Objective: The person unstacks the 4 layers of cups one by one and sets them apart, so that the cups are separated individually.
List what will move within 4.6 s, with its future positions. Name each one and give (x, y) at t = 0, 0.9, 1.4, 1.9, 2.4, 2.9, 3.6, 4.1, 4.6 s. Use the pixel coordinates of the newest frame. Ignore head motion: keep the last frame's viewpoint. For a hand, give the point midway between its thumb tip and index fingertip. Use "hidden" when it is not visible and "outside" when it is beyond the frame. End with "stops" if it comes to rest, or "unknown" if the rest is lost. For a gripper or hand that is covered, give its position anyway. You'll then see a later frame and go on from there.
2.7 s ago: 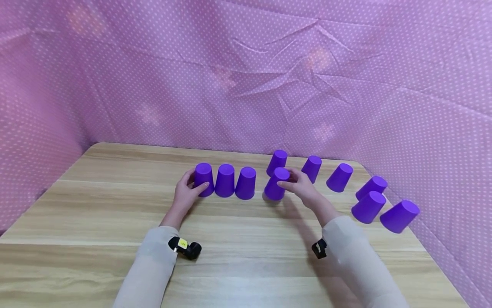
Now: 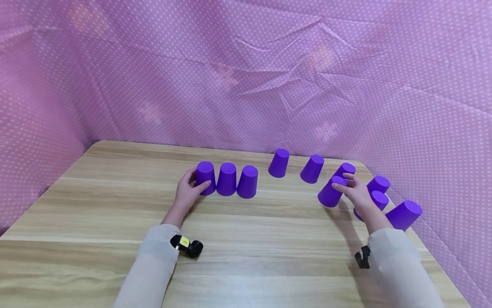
purple plastic cup: (248, 182) (248, 182) (248, 182) (248, 182) (248, 182) (248, 182) (247, 182) (252, 184) (265, 186)
right hand: (335, 177) (333, 159) (310, 157) (285, 162) (266, 169) (251, 173) (244, 173) (250, 173) (264, 177)

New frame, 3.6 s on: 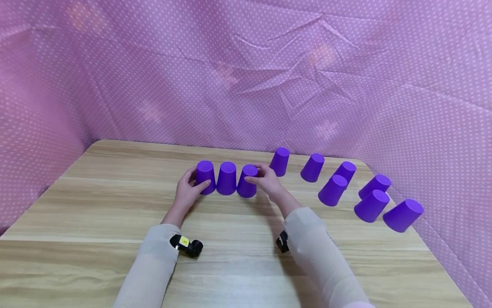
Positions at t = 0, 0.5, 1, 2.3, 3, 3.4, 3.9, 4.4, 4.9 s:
purple plastic cup: (247, 181) (252, 183) (265, 186) (334, 213) (349, 218) stops
right hand: (245, 172) (250, 172) (264, 176) (335, 203) (351, 208) (355, 209) (357, 207) (355, 194) (347, 175)

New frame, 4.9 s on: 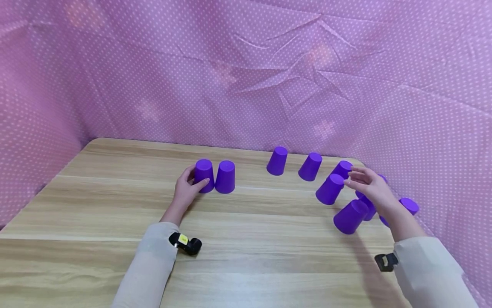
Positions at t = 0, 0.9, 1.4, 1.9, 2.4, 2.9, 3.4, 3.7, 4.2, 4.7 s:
purple plastic cup: (225, 177) (225, 177) (225, 177) (225, 177) (225, 177) (225, 177) (225, 178) (225, 177) (229, 178) (243, 179)
right hand: (344, 174) (296, 159) (274, 156) (256, 159) (241, 164) (233, 168) (224, 170) (222, 172) (227, 171) (241, 172)

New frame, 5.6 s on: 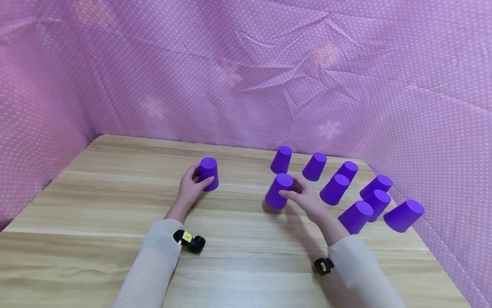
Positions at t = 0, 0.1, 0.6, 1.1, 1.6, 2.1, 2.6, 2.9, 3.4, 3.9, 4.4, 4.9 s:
purple plastic cup: (278, 191) (283, 194) (299, 203) (306, 208) stops
purple plastic cup: (209, 174) (209, 174) (209, 174) (209, 174) (209, 174) (209, 174) (208, 173) (206, 172) (210, 168) (227, 159) (251, 154) (273, 164)
left hand: (203, 169) (203, 169) (203, 169) (203, 169) (203, 169) (203, 169) (202, 169) (201, 169) (205, 163) (222, 154) (247, 150) (269, 160)
right hand: (278, 185) (282, 187) (299, 196) (308, 201) (309, 204) unknown

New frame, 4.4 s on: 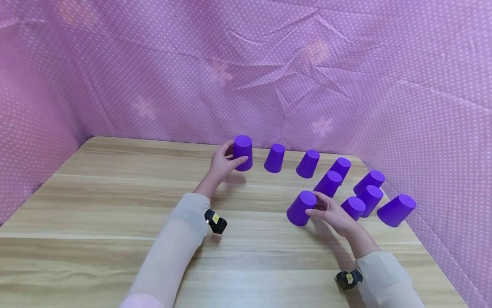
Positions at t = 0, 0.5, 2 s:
purple plastic cup: (243, 153) (264, 163) (261, 178)
left hand: (238, 149) (261, 159) (258, 174)

